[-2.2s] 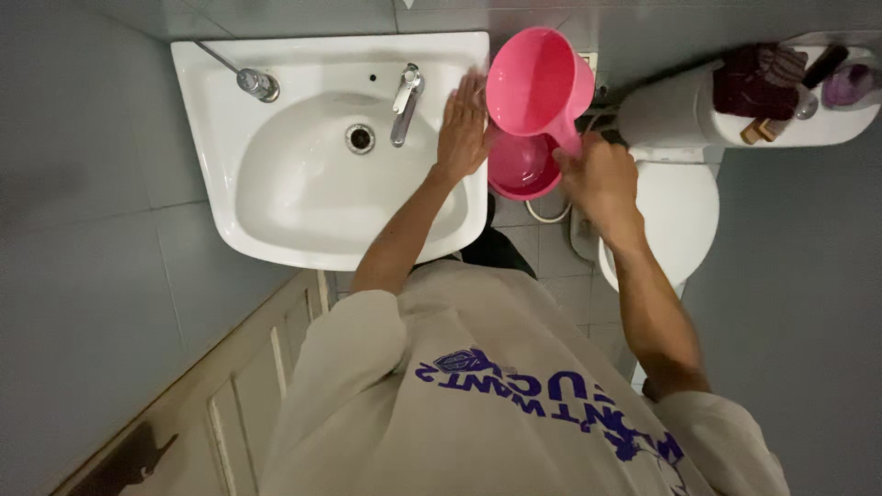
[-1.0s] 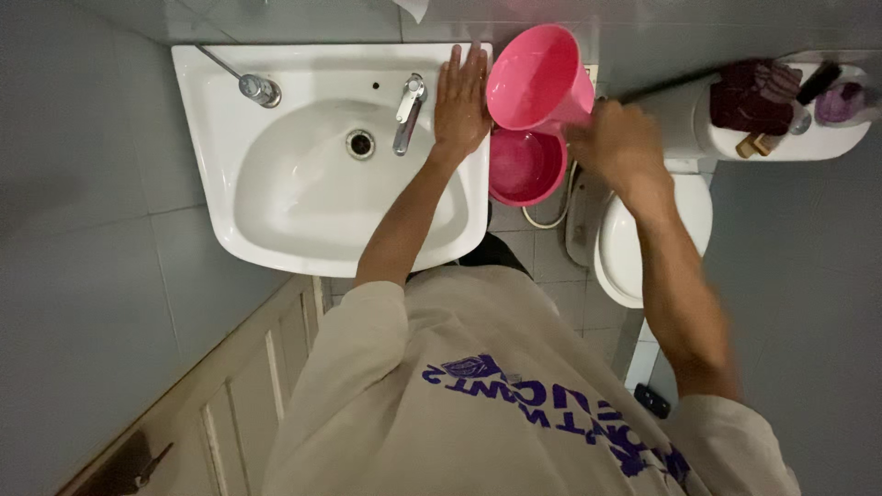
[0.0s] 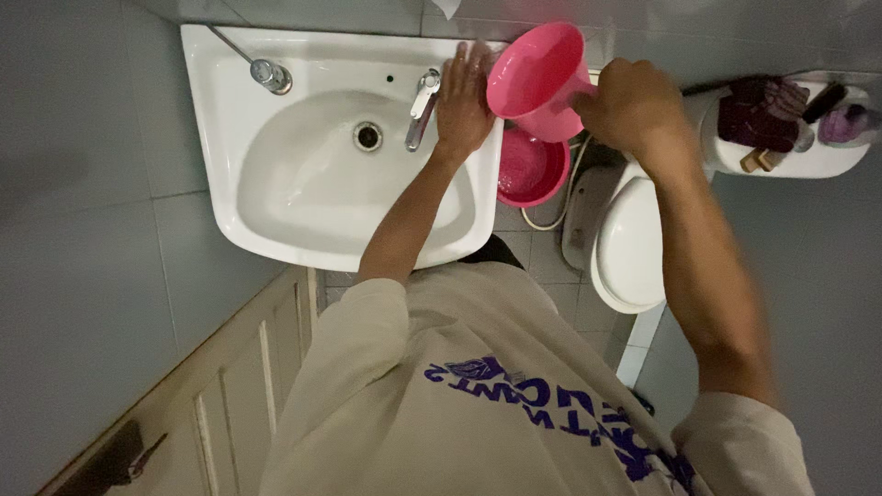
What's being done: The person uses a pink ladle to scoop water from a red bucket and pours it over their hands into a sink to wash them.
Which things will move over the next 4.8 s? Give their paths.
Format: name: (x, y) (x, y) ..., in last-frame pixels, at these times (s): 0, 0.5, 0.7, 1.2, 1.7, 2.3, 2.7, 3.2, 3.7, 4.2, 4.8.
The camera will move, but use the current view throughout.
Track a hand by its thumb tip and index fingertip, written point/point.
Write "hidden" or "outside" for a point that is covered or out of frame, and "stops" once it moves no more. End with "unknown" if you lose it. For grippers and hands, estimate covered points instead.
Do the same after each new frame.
pink plastic ladle: (540, 83) (536, 84) (528, 91) (488, 102) (459, 110) (465, 120) (462, 128) (439, 143) (423, 154) (418, 146) (428, 130)
left hand: (502, 98)/(485, 55) (518, 114)/(514, 75) (506, 130)/(508, 100) (450, 129)/(449, 91) (423, 105)/(403, 72) (421, 115)/(406, 95) (406, 139)/(398, 143) (371, 167)/(377, 166) (362, 158)/(357, 137) (362, 147)/(357, 110) (350, 148)/(345, 107)
right hand: (573, 99)/(606, 112) (572, 102)/(603, 111) (563, 110)/(596, 117) (525, 121)/(561, 127) (501, 131)/(535, 133) (500, 139)/(536, 134) (498, 140)/(535, 131) (498, 160)/(533, 178) (456, 233)/(467, 233) (399, 227)/(413, 229) (397, 204)/(411, 211)

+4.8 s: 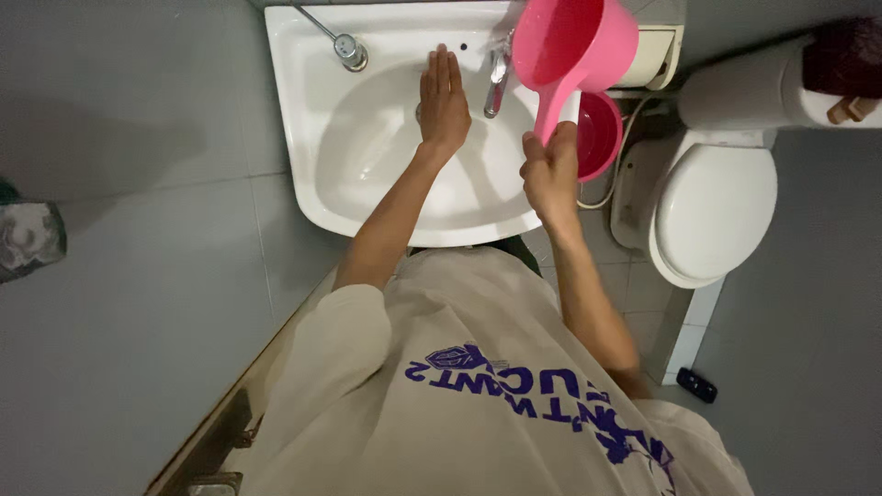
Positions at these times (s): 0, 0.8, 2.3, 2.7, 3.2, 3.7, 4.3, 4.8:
pink plastic ladle: (571, 48) (557, 31) (543, 25) (546, 25) (542, 22) (531, 32) (488, 48) (434, 47)
left hand: (448, 100)/(447, 54) (473, 92)/(486, 50) (460, 89)/(467, 36) (435, 85)/(418, 34) (435, 89)/(421, 36) (429, 104)/(405, 59) (397, 115)/(381, 95) (357, 119)/(336, 101)
right hand: (530, 134)/(543, 141) (515, 128)/(529, 131) (497, 122)/(510, 123) (496, 120)/(511, 121) (489, 124)/(504, 127) (479, 136)/(495, 135) (449, 152)/(465, 144) (413, 155)/(430, 150)

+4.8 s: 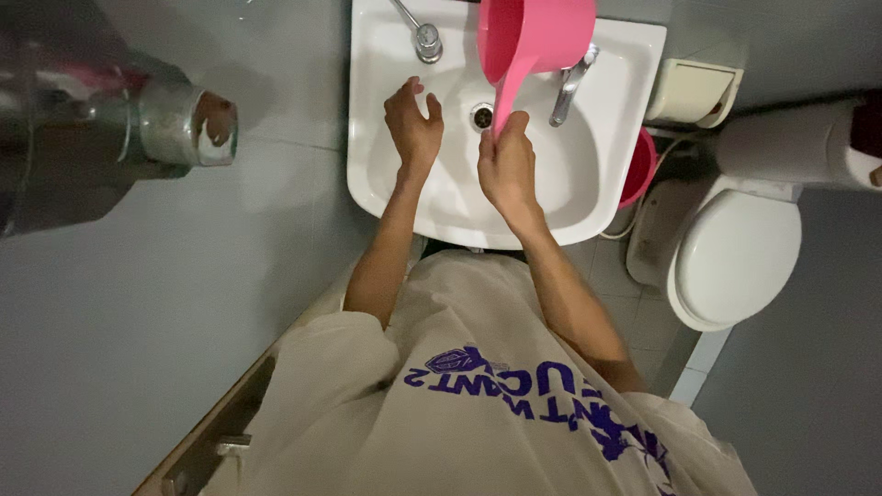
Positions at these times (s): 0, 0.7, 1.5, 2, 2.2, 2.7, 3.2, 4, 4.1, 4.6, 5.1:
pink plastic ladle: (532, 34) (501, 32) (532, 37) (621, 76) (692, 97) (804, 195) (756, 243) (742, 261) (762, 265) (807, 275) (771, 257)
left hand: (432, 99)/(417, 79) (421, 107)/(407, 87) (435, 116)/(422, 97) (473, 140)/(463, 127) (492, 158)/(480, 142) (552, 214)/(540, 194) (587, 232)/(578, 211) (597, 232)/(589, 209) (608, 230)/(599, 212) (679, 248)/(683, 228) (695, 246)/(703, 235)
right hand: (488, 133)/(505, 131) (459, 137)/(474, 128) (490, 149)/(501, 139) (578, 187)/(587, 183) (642, 201)/(642, 206) (721, 279)/(725, 269) (713, 303)/(685, 299) (676, 313)/(677, 320) (695, 315)/(695, 321) (756, 329)/(764, 341) (755, 312)/(752, 320)

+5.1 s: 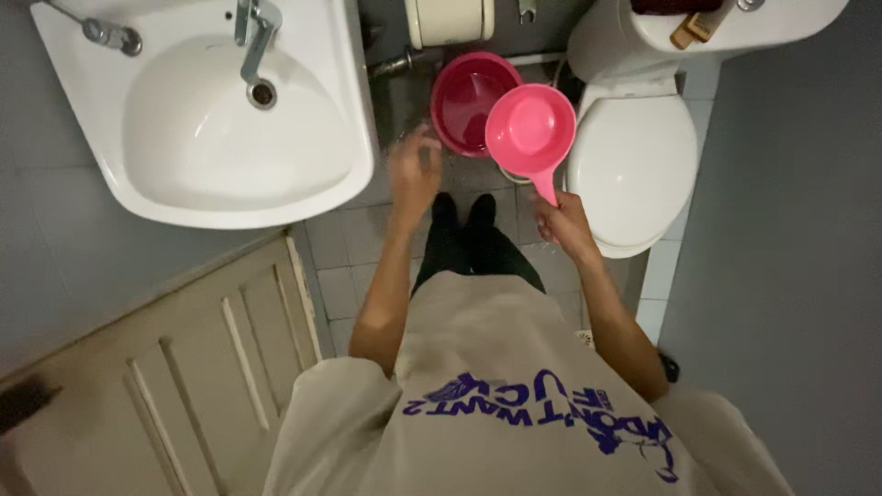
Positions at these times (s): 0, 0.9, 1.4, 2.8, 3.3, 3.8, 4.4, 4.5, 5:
pink plastic ladle: (531, 134) (487, 106) (478, 107) (482, 95) (511, 80) (515, 75) (453, 76) (433, 72) (311, 72)
left hand: (434, 147)/(432, 132) (434, 128)/(432, 108) (428, 137)/(423, 123) (424, 135)/(425, 125) (438, 116)/(432, 107) (405, 120)/(395, 105) (330, 139)/(320, 125) (312, 138)/(298, 125) (227, 143)/(209, 130)
right hand: (537, 199)/(537, 209) (495, 147)/(502, 132) (487, 136)/(491, 128) (487, 144)/(486, 144) (513, 151)/(516, 147) (515, 160)/(520, 156) (473, 176)/(472, 171) (458, 173)/(459, 169) (358, 175)/(358, 168)

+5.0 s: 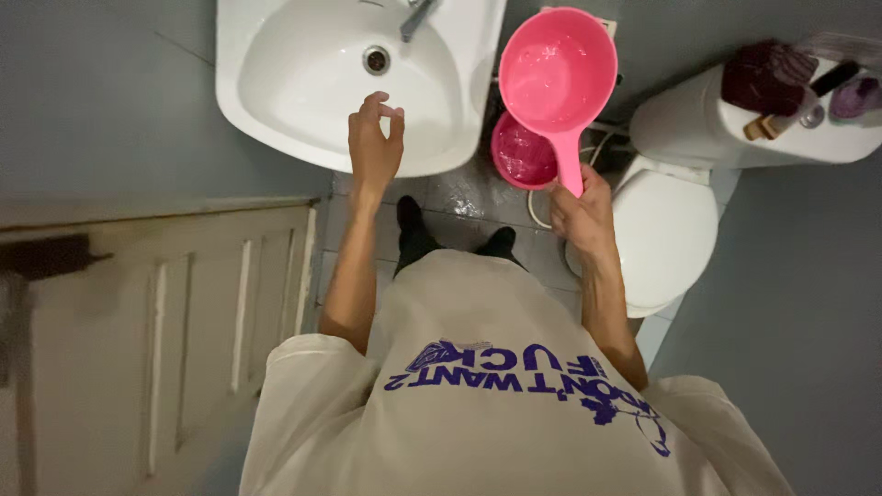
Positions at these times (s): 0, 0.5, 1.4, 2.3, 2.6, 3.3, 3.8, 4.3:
pink plastic ladle: (558, 77) (472, 60) outside outside outside outside outside outside
left hand: (399, 113)/(387, 95) (343, 100)/(331, 83) (322, 17)/outside outside outside outside outside outside
right hand: (552, 188)/(555, 181) (482, 169)/(488, 165) (433, 29)/(441, 26) outside outside outside outside outside

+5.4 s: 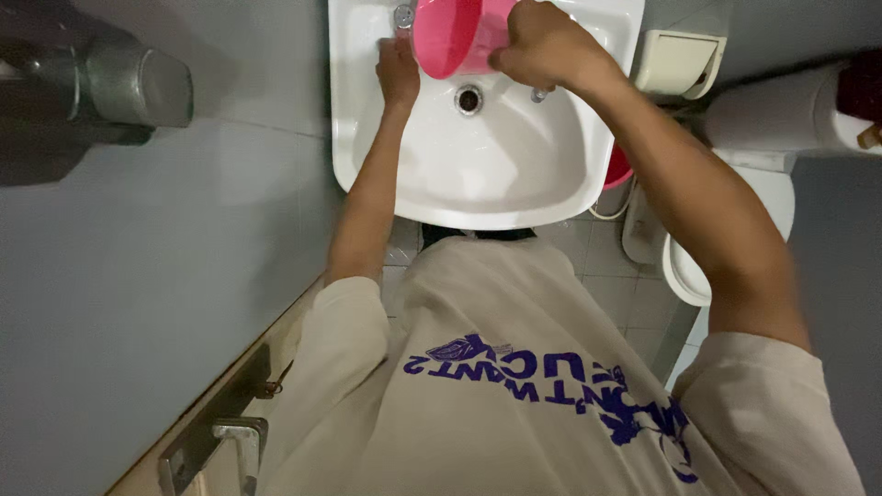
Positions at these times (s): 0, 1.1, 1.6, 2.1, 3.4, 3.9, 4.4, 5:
pink plastic ladle: (459, 33) (465, 41) (461, 34) (452, 21) hidden (452, 13) (454, 34) (456, 61)
left hand: (401, 33)/(404, 44) (419, 33)/(436, 46) (415, 45)/(419, 41) (407, 32)/(390, 12) (411, 48)/(393, 11) (416, 53)/(400, 15) (420, 57)/(403, 23) (419, 65)/(416, 40)
right hand: (502, 63)/(528, 71) (506, 74)/(528, 70) (507, 56)/(515, 49) (491, 15)/(485, 4) unknown

